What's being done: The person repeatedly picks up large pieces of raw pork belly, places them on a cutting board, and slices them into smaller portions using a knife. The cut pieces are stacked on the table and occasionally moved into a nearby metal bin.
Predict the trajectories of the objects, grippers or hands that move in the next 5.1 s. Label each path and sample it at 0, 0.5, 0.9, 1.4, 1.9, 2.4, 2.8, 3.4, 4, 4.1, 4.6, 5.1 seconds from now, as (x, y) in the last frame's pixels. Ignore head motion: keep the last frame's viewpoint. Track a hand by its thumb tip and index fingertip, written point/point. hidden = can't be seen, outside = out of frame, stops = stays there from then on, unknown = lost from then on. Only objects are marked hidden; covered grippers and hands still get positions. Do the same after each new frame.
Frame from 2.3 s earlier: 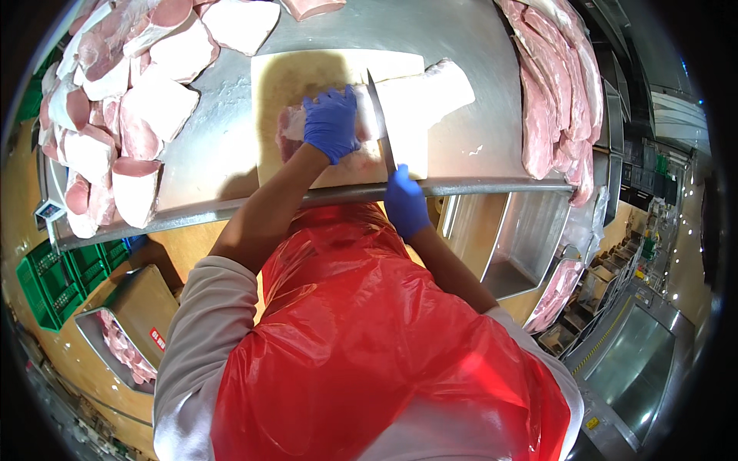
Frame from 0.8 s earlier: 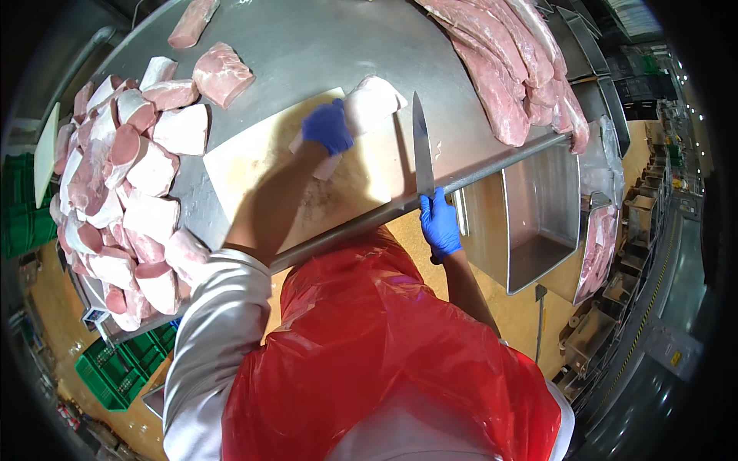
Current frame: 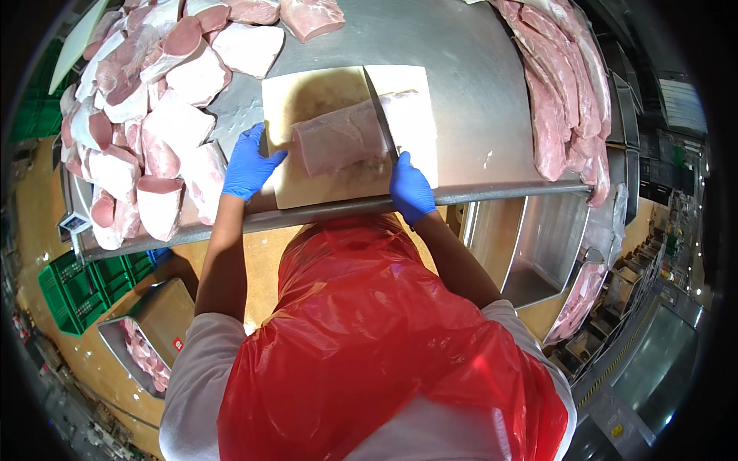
kitchen knife: (383, 122) (390, 119) (376, 107) (413, 183) (453, 115) (429, 112) (393, 97) (497, 153) (533, 214) (537, 218) (531, 221) (546, 199)
fat-capped pork portion: (338, 138) (338, 138) (334, 141) (273, 127) hidden hidden hidden hidden hidden hidden hidden hidden
small pork end piece: hidden hidden (404, 108) (404, 108) (400, 137) (333, 145) (123, 369) hidden hidden hidden hidden hidden
long fat-capped pork loin: hidden hidden hidden hidden hidden hidden hidden hidden (549, 41) (547, 48) (545, 51) (470, 18)
left hand: (285, 152)/(260, 124) (377, 152)/(362, 100) (370, 148)/(358, 100) (282, 119)/(265, 98) (400, 124)/(388, 85) (333, 139)/(335, 123) (143, 379)/(136, 362) (318, 87)/(312, 69) (526, 4)/outside (528, 5)/outside (526, 10)/outside outside
right hand: (398, 168)/(403, 163) (405, 169)/(413, 167) (392, 151)/(396, 145) (437, 224)/(442, 219) (444, 154)/(445, 157) (430, 150)/(433, 149) (401, 128)/(406, 124) (482, 188)/(487, 189) (516, 233)/(515, 236) (521, 236)/(520, 239) (512, 236)/(510, 241) (527, 221)/(528, 224)

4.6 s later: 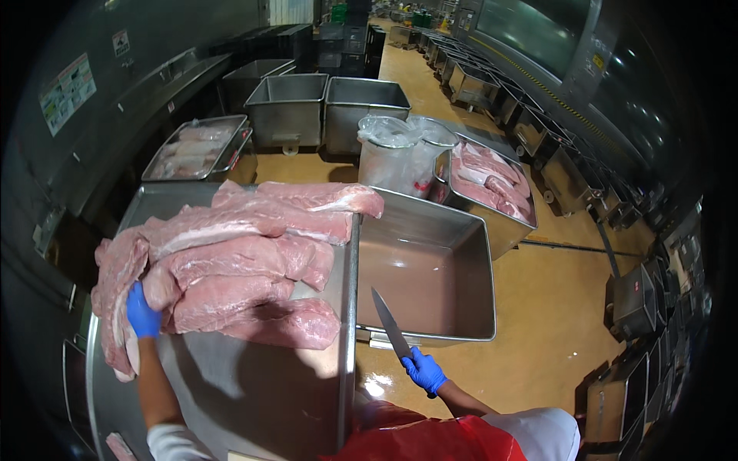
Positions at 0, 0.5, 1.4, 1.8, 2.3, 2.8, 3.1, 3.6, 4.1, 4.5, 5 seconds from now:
kitchen knife: (392, 327) (363, 329) (302, 440) (264, 443) outside outside (260, 431) outside outside outside outside
long fat-capped pork loin: (202, 263) (174, 399) outside outside outside outside outside outside outside outside outside
left hand: (155, 300)/(138, 282) (133, 415)/(117, 405) outside outside outside outside outside outside outside outside outside
right hand: (404, 360)/(410, 358) (386, 360)/(391, 353) (314, 448)/(317, 451) (267, 448)/(272, 449) outside outside (273, 441)/(275, 439) outside outside outside outside

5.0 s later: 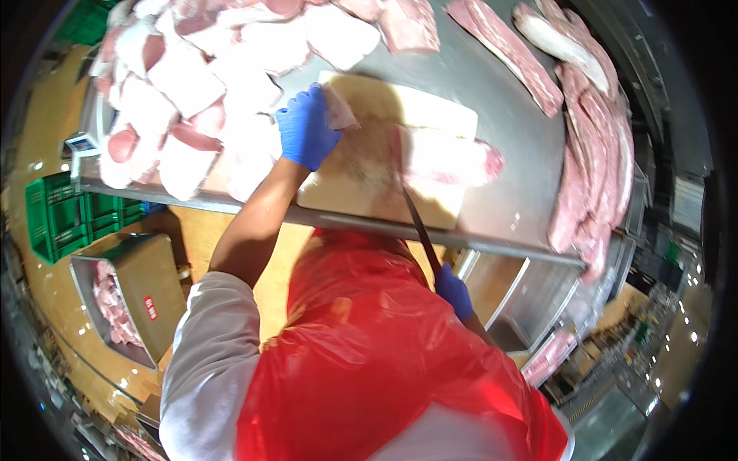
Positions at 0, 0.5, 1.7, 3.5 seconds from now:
kitchen knife: (421, 228) (481, 205) (409, 126) (483, 174)
long fat-capped pork loin: (444, 159) (444, 159) (383, 152) (284, 87)
square fat-capped pork portion: (323, 112) (239, 51) stops
red pork end piece: hidden hidden (436, 143) (378, 151)
left hand: (337, 129)/(316, 92) (358, 58)/(342, 20) (392, 186)/(385, 126) (385, 143)/(376, 127)
right hand: (437, 278)/(441, 273) (464, 242)/(471, 244) (417, 177)/(421, 178) (471, 195)/(471, 196)

